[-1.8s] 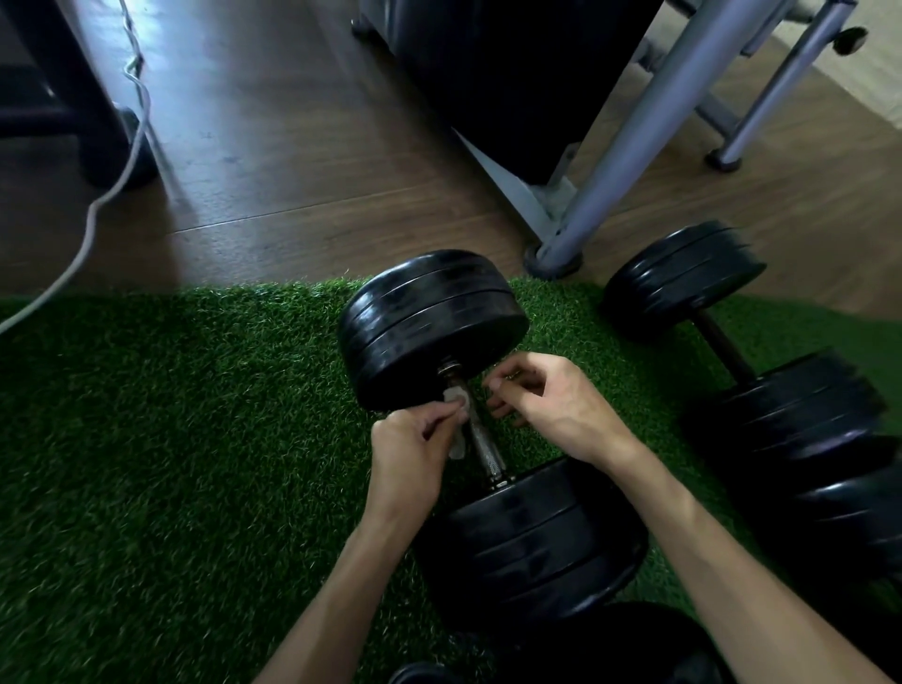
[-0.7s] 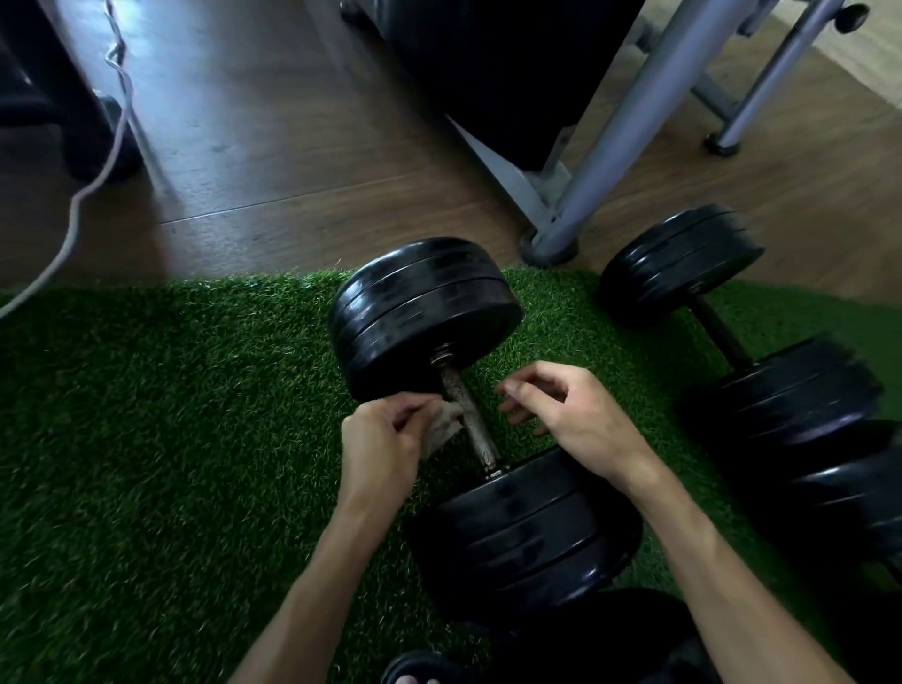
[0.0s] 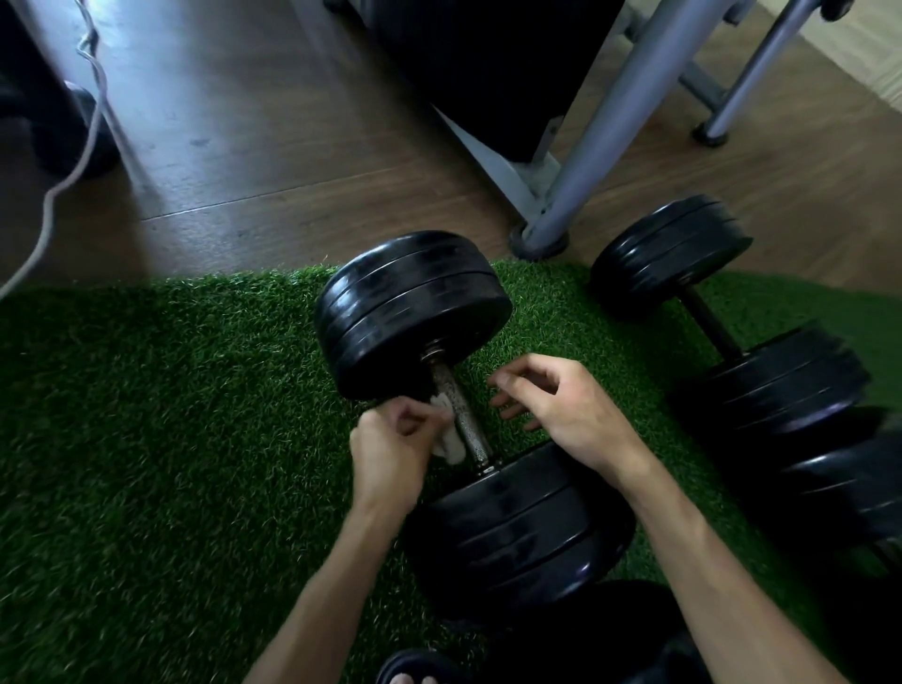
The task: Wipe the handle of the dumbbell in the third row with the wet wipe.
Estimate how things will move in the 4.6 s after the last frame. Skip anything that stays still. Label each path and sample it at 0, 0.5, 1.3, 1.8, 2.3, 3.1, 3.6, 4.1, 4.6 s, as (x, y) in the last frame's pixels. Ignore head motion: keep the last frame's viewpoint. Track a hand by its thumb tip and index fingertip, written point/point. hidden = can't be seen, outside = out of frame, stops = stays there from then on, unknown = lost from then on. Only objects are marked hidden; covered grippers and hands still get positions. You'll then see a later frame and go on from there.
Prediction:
white wet wipe: (448, 430) (436, 410) (449, 445) (435, 405) (438, 401) (473, 457) (464, 406) (502, 433) (481, 439)
left hand: (450, 413)/(445, 421) (433, 392)/(431, 399) (447, 428)/(439, 435) (429, 393)/(424, 399) (427, 383)/(424, 390) (477, 469)/(467, 466) (460, 395)/(458, 381) (439, 348)/(429, 288) (432, 345)/(428, 284)
right hand: (498, 374)/(491, 383) (498, 374)/(492, 383) (497, 374)/(491, 382) (499, 375)/(493, 383) (499, 372)/(493, 382) (502, 374)/(495, 382) (481, 401)/(493, 395) (508, 427)/(491, 425) (495, 422)/(472, 427)

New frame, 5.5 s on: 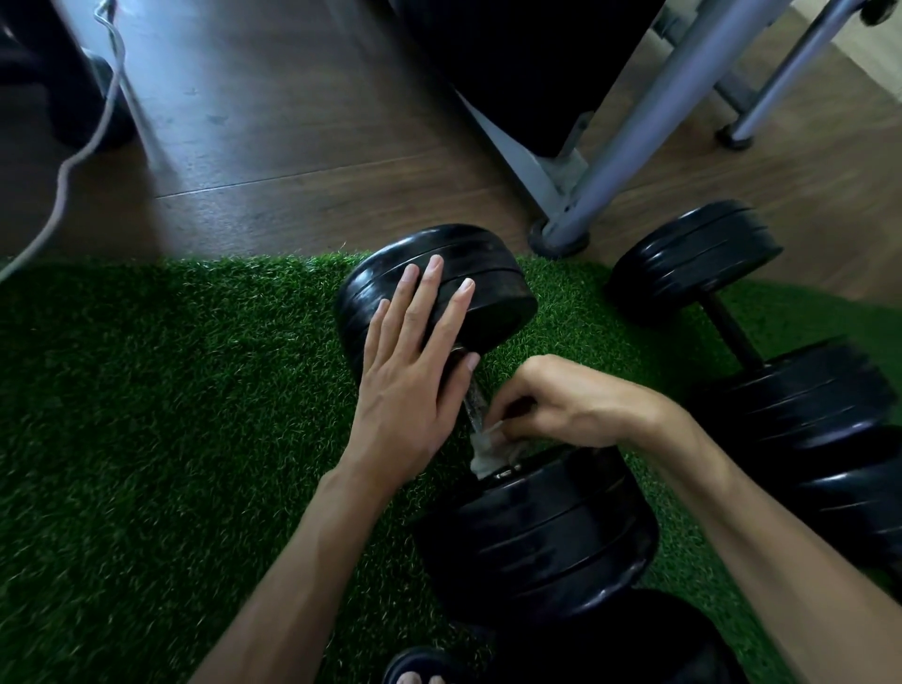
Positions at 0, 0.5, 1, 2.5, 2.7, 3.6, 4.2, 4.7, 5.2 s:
white wet wipe: (492, 450) (506, 445) (527, 446) (476, 463) (479, 467) (516, 458) (505, 465) (483, 474) (482, 415)
left hand: (468, 349)/(458, 280) (468, 350)/(457, 282) (471, 349)/(458, 281) (485, 471)/(487, 473) (480, 475)/(484, 475) (526, 461)/(513, 457) (510, 467)/(507, 463) (482, 480)/(483, 476) (481, 400)/(486, 390)
right hand: (489, 437)/(482, 435) (499, 436)/(489, 432) (512, 434)/(516, 440) (506, 389)/(502, 393) (508, 386)/(502, 390) (514, 381)/(507, 385) (517, 382)/(509, 386) (515, 380)/(510, 384) (492, 398)/(490, 391)

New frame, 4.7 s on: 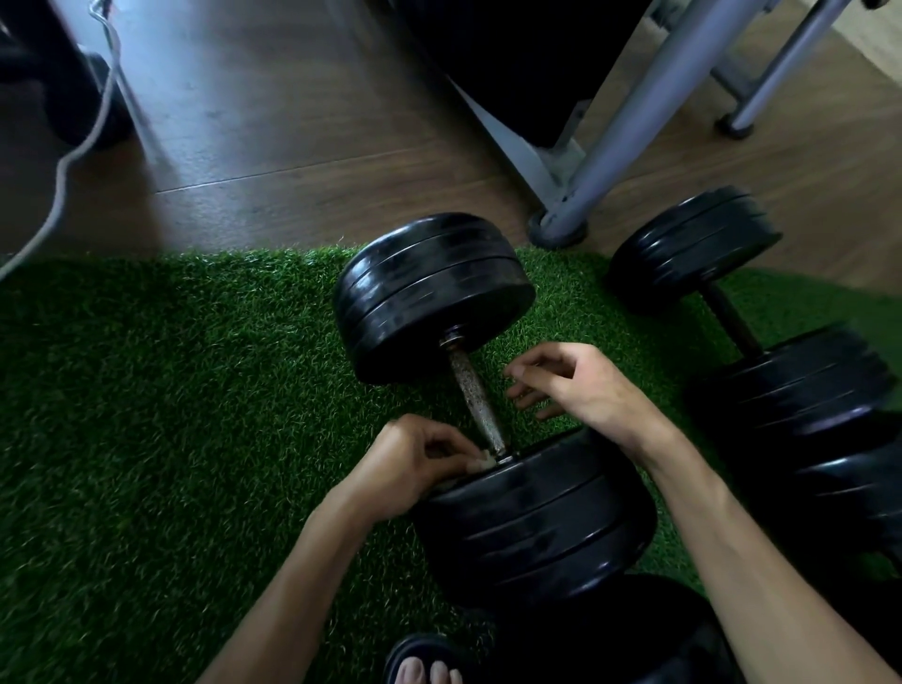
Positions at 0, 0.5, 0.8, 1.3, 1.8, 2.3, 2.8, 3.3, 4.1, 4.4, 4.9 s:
white wet wipe: (482, 461) (480, 402) (505, 358) (470, 364) (474, 372) (478, 382) (441, 378) (447, 347) (486, 355) stops
left hand: (480, 467)/(482, 463) (478, 387)/(484, 377) (435, 318)/(434, 284) (425, 319)/(424, 261) (435, 322)/(426, 262) (464, 386)/(460, 350) (439, 358)/(449, 370) (448, 357)/(452, 345) (449, 339)/(455, 323) (426, 332)/(406, 271) (428, 334)/(405, 268)
right hand: (513, 368)/(508, 372) (489, 385)/(488, 378) (519, 346)/(521, 349) (469, 351)/(471, 343) (465, 349)/(450, 362) (480, 373)/(472, 360) (494, 342)/(485, 346) (497, 342)/(486, 346) (491, 346)/(512, 352) (487, 340)/(486, 340) (475, 340)/(460, 354)

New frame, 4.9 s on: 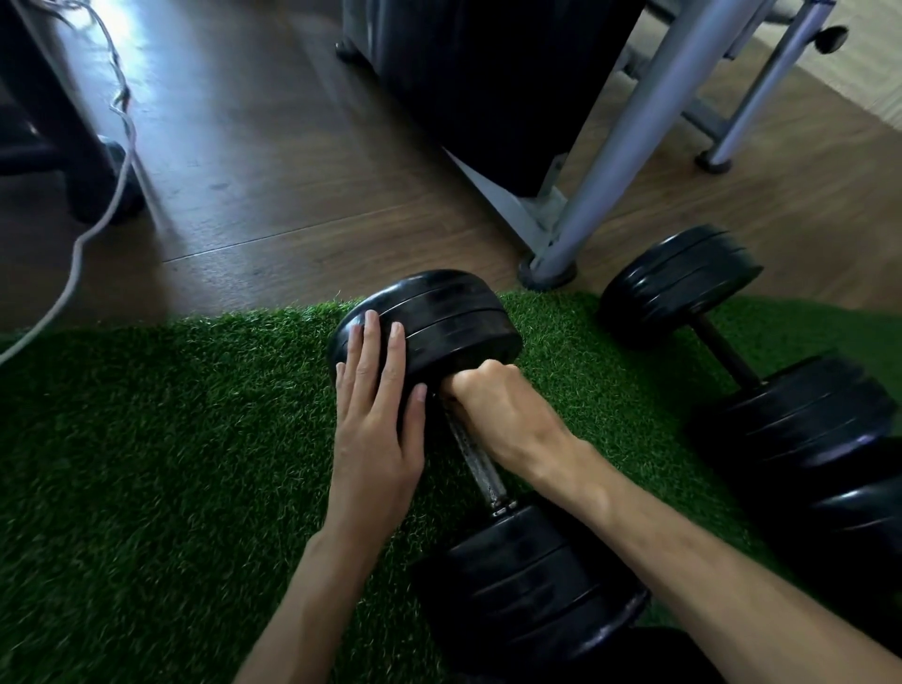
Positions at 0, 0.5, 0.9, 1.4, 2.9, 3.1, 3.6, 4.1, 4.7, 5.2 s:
white wet wipe: (479, 401) (478, 402) (492, 435) (475, 418) (494, 468) (509, 450) (433, 436) (437, 442) (452, 466) (458, 486)
left hand: (417, 389)/(392, 327) (418, 390)/(391, 329) (419, 391)/(390, 329) (420, 394)/(392, 328) (422, 396)/(391, 330) (423, 399)/(402, 342) (422, 426)/(424, 431) (436, 422)/(450, 421) (448, 455)/(467, 458) (459, 473)/(478, 484)
right hand: (466, 390)/(452, 405) (470, 389)/(477, 394) (492, 421)/(483, 433) (483, 413)/(461, 416) (500, 450)/(498, 470) (514, 432)/(486, 437) (482, 411)/(483, 409) (487, 401)/(480, 408) stops

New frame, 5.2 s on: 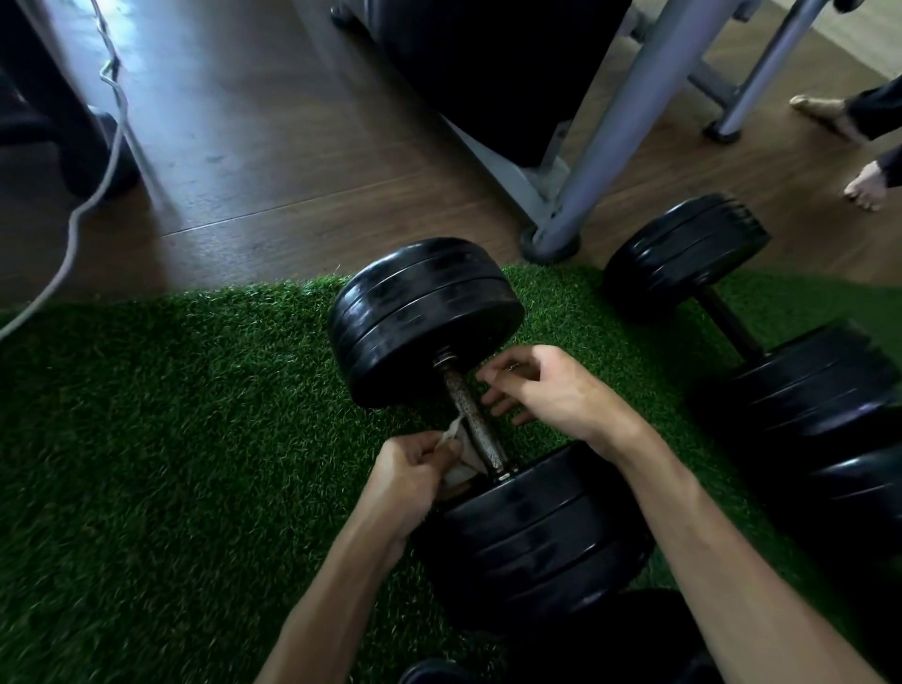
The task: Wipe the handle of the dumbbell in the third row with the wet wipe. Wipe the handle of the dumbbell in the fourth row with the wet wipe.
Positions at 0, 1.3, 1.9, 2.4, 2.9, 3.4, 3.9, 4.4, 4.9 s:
white wet wipe: (459, 454) (667, 287) hidden hidden hidden hidden hidden hidden hidden
left hand: (461, 441)/(480, 451) (705, 215)/(693, 260) unknown
right hand: (483, 371)/(478, 379) (651, 308)/(685, 284) unknown

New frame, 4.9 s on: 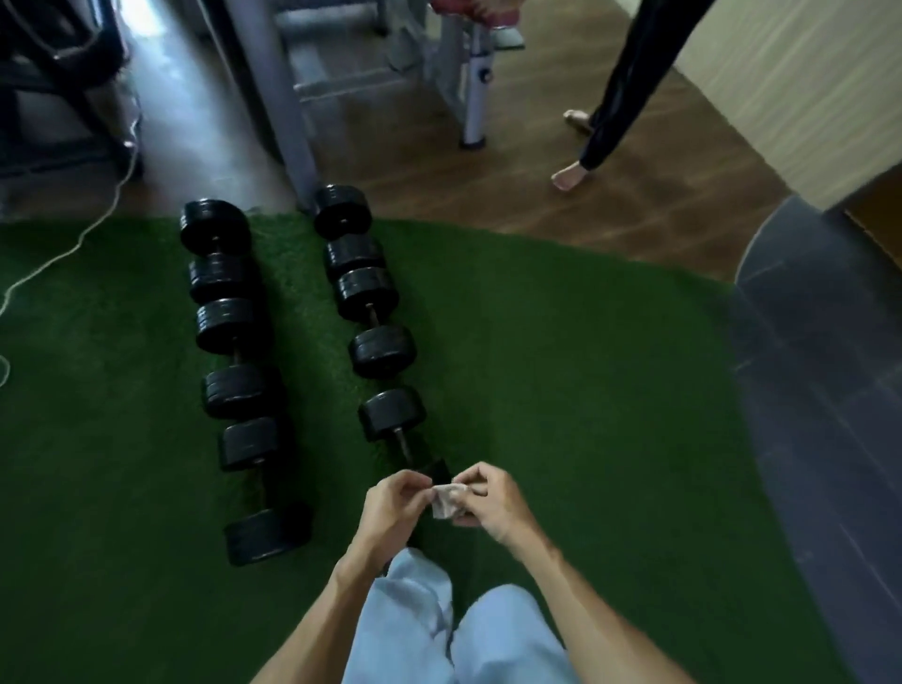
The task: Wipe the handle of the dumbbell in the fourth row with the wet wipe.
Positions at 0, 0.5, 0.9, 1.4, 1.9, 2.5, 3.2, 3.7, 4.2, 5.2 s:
white wet wipe: (448, 501) (430, 438) (428, 441) (418, 436) (408, 432) (407, 437) (396, 442) (394, 435) (394, 435) (415, 434)
left hand: (428, 496)/(433, 491) (399, 431)/(394, 422) (397, 432)/(388, 416) (394, 424)/(388, 407) (394, 424)/(389, 407) (399, 436)/(395, 429) (395, 440)/(397, 437) (394, 435)/(396, 435) (395, 435)/(393, 435) (390, 438)/(389, 434)
right hand: (453, 495)/(457, 490) (432, 439)/(425, 434) (429, 439)/(423, 440) (407, 436)/(404, 433) (407, 432)/(402, 435) (404, 435)/(403, 433) (407, 426)/(407, 428) (411, 414)/(407, 403) (410, 413)/(407, 403) (416, 430)/(424, 433)

